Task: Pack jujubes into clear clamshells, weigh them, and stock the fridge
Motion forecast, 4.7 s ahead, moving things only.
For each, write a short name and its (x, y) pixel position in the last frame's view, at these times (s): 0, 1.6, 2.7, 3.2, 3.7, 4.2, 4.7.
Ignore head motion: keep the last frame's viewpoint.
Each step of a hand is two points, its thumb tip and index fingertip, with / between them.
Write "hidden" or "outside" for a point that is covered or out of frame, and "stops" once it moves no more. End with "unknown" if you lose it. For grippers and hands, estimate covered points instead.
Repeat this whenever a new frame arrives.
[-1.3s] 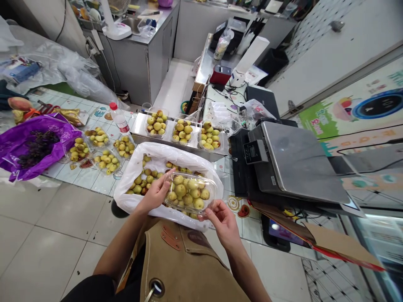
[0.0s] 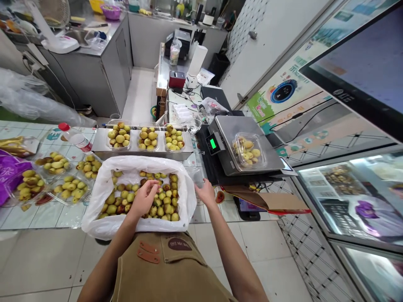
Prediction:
clear clamshell of jujubes: (174, 139) (174, 139) (176, 138) (175, 176) (170, 195) (177, 200) (179, 201)
clear plastic lid: hidden hidden (192, 172) (191, 173) (190, 174) (215, 165) (176, 194)
left hand: (159, 185)/(159, 184) (170, 181)/(166, 182) (168, 150)/(162, 144) (167, 189)/(159, 181) (165, 209)/(152, 197) (164, 209)/(160, 198) (166, 195)/(164, 193)

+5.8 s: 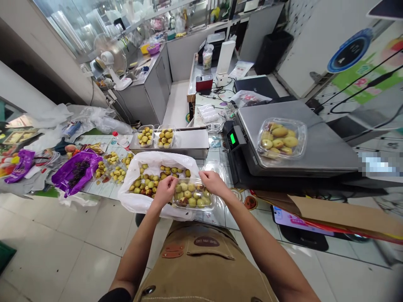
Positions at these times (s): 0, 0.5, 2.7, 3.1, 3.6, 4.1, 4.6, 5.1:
clear clamshell of jujubes: (193, 195) (192, 194) (232, 201) stops
clear clamshell of jujubes: (166, 138) (166, 138) (168, 140) (189, 184) (189, 192) (195, 190) (193, 185) (192, 182)
clear plastic lid: (193, 193) (192, 191) (235, 199) stops
clear plastic lid: hidden hidden (212, 170) (215, 173) (189, 190) (195, 188) (193, 183) (192, 180)
left hand: (178, 179)/(177, 184) (175, 178)/(176, 183) (159, 143)/(154, 145) (173, 175)/(169, 175) (175, 176)/(178, 181) (176, 179)/(177, 180) (174, 171)/(172, 177) (175, 166)/(172, 174)
right hand: (199, 172)/(205, 181) (205, 194)/(214, 200) (207, 178)/(217, 167) (211, 188)/(209, 168) (196, 209)/(183, 191) (205, 172)/(212, 183) (202, 177)/(207, 180) (204, 183)/(211, 190)

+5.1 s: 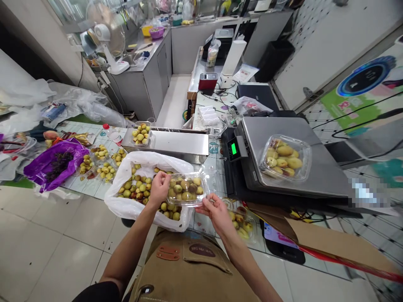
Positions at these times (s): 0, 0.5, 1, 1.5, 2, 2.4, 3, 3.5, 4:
clear clamshell of jujubes: (187, 189) (198, 143) stops
clear clamshell of jujubes: (141, 134) (142, 133) (142, 138) (171, 186) (186, 204) (185, 204) (184, 197) (185, 200) (189, 200)
clear plastic lid: (187, 186) (198, 141) stops
clear plastic lid: hidden hidden (209, 177) (208, 176) (207, 178) (208, 178) (206, 185) (186, 196) (189, 198)
left hand: (172, 173)/(168, 179) (133, 137)/(131, 135) (133, 145)/(133, 141) (157, 185)/(159, 182) (169, 201)/(172, 197) (168, 200)/(171, 196) (168, 188)/(171, 184) (171, 175)/(177, 180) (174, 181)/(177, 183)
right hand: (202, 196)/(207, 202) (209, 153)/(215, 157) (202, 187)/(219, 176) (203, 185)/(217, 178) (201, 186)/(209, 181) (201, 185)/(210, 179) (209, 181)/(215, 166) (186, 179)/(188, 182) (195, 174)/(195, 185)

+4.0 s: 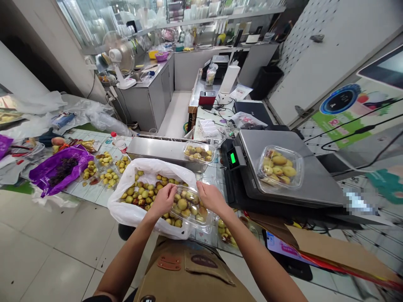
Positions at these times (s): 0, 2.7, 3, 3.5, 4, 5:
clear clamshell of jujubes: (191, 206) (167, 147) stops
clear clamshell of jujubes: (110, 179) (108, 176) (106, 180) (119, 179) (119, 179) (113, 189)
clear plastic lid: (191, 204) (166, 145) stops
clear plastic lid: hidden (214, 196) (175, 189) (119, 176) (118, 176) (112, 187)
left hand: (177, 187)/(179, 189) (106, 180)/(105, 181) (102, 186)/(101, 183) (113, 184)/(116, 181) (113, 193)/(113, 181) (110, 171)/(124, 173)
right hand: (197, 181)/(196, 193) (198, 202)/(219, 196) (159, 194)/(181, 185) (115, 185)/(128, 174) (125, 179)/(129, 174) (117, 199)/(128, 201)

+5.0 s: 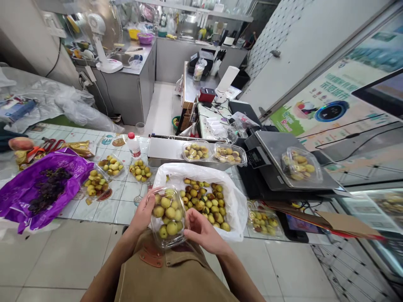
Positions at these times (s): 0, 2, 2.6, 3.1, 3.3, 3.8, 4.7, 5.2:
clear clamshell of jujubes: (168, 216) (160, 149) stops
clear clamshell of jujubes: (140, 170) (140, 170) (140, 175) (144, 186) (166, 197) (165, 195) (169, 200) (173, 203)
clear plastic lid: (168, 214) (160, 147) stops
clear plastic lid: hidden hidden hidden (266, 194) (193, 193) (166, 192) (170, 197) (173, 201)
left hand: (154, 192)/(162, 189) (134, 170)/(128, 170) (140, 177)/(133, 182) (140, 193)/(133, 200) (161, 200)/(152, 207) (162, 206)/(158, 210) (166, 220)/(155, 211) (161, 201)/(156, 192)

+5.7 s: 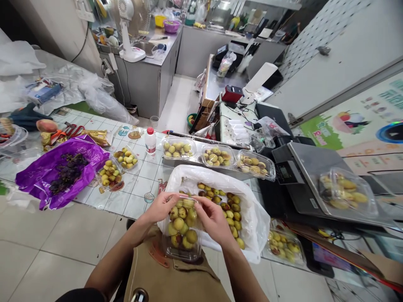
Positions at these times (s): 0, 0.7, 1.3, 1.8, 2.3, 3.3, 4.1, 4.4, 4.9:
clear clamshell of jujubes: (183, 226) (225, 154) stops
clear clamshell of jujubes: (110, 174) (110, 174) (113, 175) (119, 184) (140, 190) (142, 189) (150, 192) (150, 191) (145, 191)
clear plastic lid: (183, 225) (226, 151) stops
left hand: (181, 195)/(189, 200) (124, 182)/(125, 184) (117, 181)/(117, 184) (125, 193)/(120, 196) (142, 204)/(136, 207) (142, 201)/(137, 204) (138, 198)/(133, 201) (137, 192)/(132, 194) unknown
right hand: (194, 203)/(189, 202) (242, 157)/(247, 164) (300, 229)/(307, 231) (268, 224)/(294, 244) (312, 219)/(329, 218) (192, 231)/(183, 212) (275, 204)/(273, 201) unknown

